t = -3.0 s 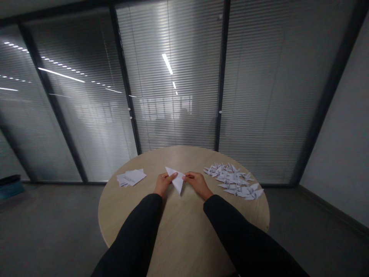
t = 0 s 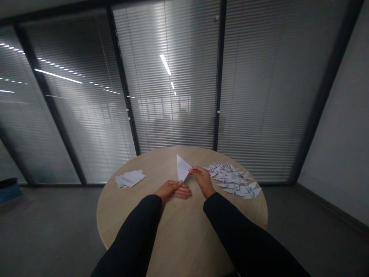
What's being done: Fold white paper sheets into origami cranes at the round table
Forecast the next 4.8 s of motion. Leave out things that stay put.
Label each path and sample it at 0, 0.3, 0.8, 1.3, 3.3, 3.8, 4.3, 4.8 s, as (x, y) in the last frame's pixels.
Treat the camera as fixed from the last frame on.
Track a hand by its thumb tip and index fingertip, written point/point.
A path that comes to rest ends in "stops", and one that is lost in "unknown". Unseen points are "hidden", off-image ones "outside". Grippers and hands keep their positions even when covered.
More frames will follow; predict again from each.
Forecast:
white origami paper sheet: (182, 168) (182, 169) (182, 169) (180, 174) (170, 174) (178, 174) (179, 177) (179, 174)
left hand: (183, 181)/(188, 189) (185, 184)/(186, 192) (184, 185)/(182, 192) (182, 181)/(181, 183) unknown
right hand: (189, 169)/(189, 170) (189, 169)/(189, 170) (188, 169)/(189, 170) (185, 172)/(186, 173) (173, 185)/(174, 189) (177, 181)/(176, 181) (183, 173)/(185, 176) (186, 172)/(185, 172)

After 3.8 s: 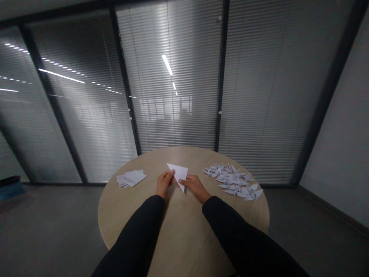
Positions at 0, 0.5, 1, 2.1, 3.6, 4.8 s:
white origami paper sheet: (180, 174) (181, 178) (181, 175) (189, 190) (193, 175) (189, 181)
left hand: (175, 171)/(176, 174) (181, 176)/(180, 178) (182, 176)/(181, 182) (187, 190)/(181, 195) (180, 176)/(182, 181) (187, 184)/(184, 184)
right hand: (179, 181)/(177, 181) (185, 173)/(186, 176) (187, 172)/(186, 172) (199, 166)/(199, 167) (202, 166)/(202, 168) (189, 174)/(186, 174)

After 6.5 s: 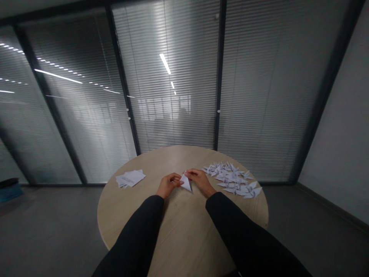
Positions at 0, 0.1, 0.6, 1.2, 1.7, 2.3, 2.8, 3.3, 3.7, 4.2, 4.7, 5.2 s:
white origami paper sheet: (186, 182) (186, 182) (187, 179) (187, 178) (187, 177) (186, 177) (187, 176) (187, 179) (186, 184) (184, 180) (179, 173) (180, 173)
left hand: (184, 183)/(182, 179) (184, 183)/(182, 179) (185, 184)/(181, 176) (183, 181)/(179, 177) (182, 179)/(179, 178) (182, 178)/(180, 179) (182, 178)/(177, 174) (184, 181)/(181, 174) (186, 184)/(184, 189) (186, 184)/(185, 187) (181, 176)/(181, 177) (180, 175)/(181, 176)
right hand: (185, 174)/(184, 174) (185, 174)/(184, 175) (188, 171)/(187, 171) (189, 169)/(188, 169) (188, 170)/(187, 169) (187, 170)/(186, 169) (188, 168)/(187, 167) (186, 171)/(185, 171) (182, 175)/(181, 176) (183, 174)/(182, 171) (182, 178)/(180, 175) (184, 175)/(183, 175)

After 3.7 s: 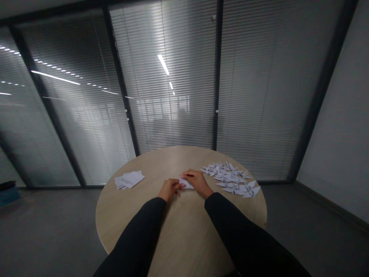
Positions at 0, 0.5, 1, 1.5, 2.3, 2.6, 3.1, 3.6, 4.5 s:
white origami paper sheet: (186, 184) (184, 180) (179, 173) (179, 173) (177, 172) (174, 174) (174, 174) (174, 173) (179, 170)
left hand: (186, 184)/(184, 189) (186, 184)/(185, 187) (181, 177)/(181, 178) (180, 175)/(181, 177) (181, 175)/(181, 176) (182, 176)/(180, 178) (181, 178)/(178, 177) (182, 176)/(177, 173) (179, 176)/(171, 171)

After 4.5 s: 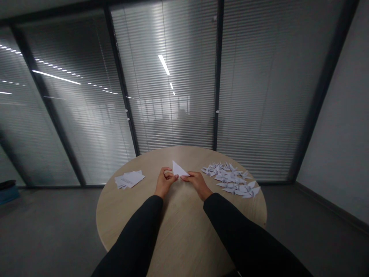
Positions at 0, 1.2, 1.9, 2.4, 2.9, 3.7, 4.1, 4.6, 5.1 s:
white origami paper sheet: (178, 170) (176, 170) (178, 171) (176, 175) (178, 181) (175, 179) (179, 178) (180, 180) (176, 174)
left hand: (178, 175)/(170, 171) (176, 174)/(173, 170) (175, 172)/(181, 173) (179, 177)/(178, 175) unknown

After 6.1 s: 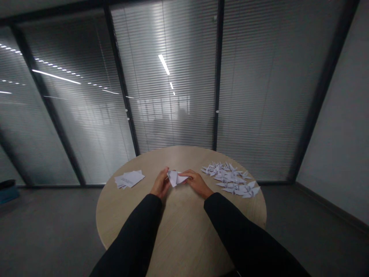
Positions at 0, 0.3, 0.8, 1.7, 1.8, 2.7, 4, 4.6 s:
white origami paper sheet: (176, 178) (175, 179) (176, 182) (177, 183) (176, 183) (180, 191) (175, 184) (176, 185)
left hand: (168, 168)/(170, 169) (176, 176)/(169, 168) (180, 178)/(175, 173) (171, 171)/(167, 170) (170, 170)/(167, 170) (181, 179)/(181, 180) (176, 173)/(176, 176) (170, 173)/(164, 169)
right hand: (187, 181)/(178, 175) (184, 178)/(179, 175) (180, 180)/(180, 182) (179, 182)/(181, 183) (179, 183)/(181, 184) (179, 182)/(181, 185) (177, 183)/(180, 186) (177, 184)/(181, 189)

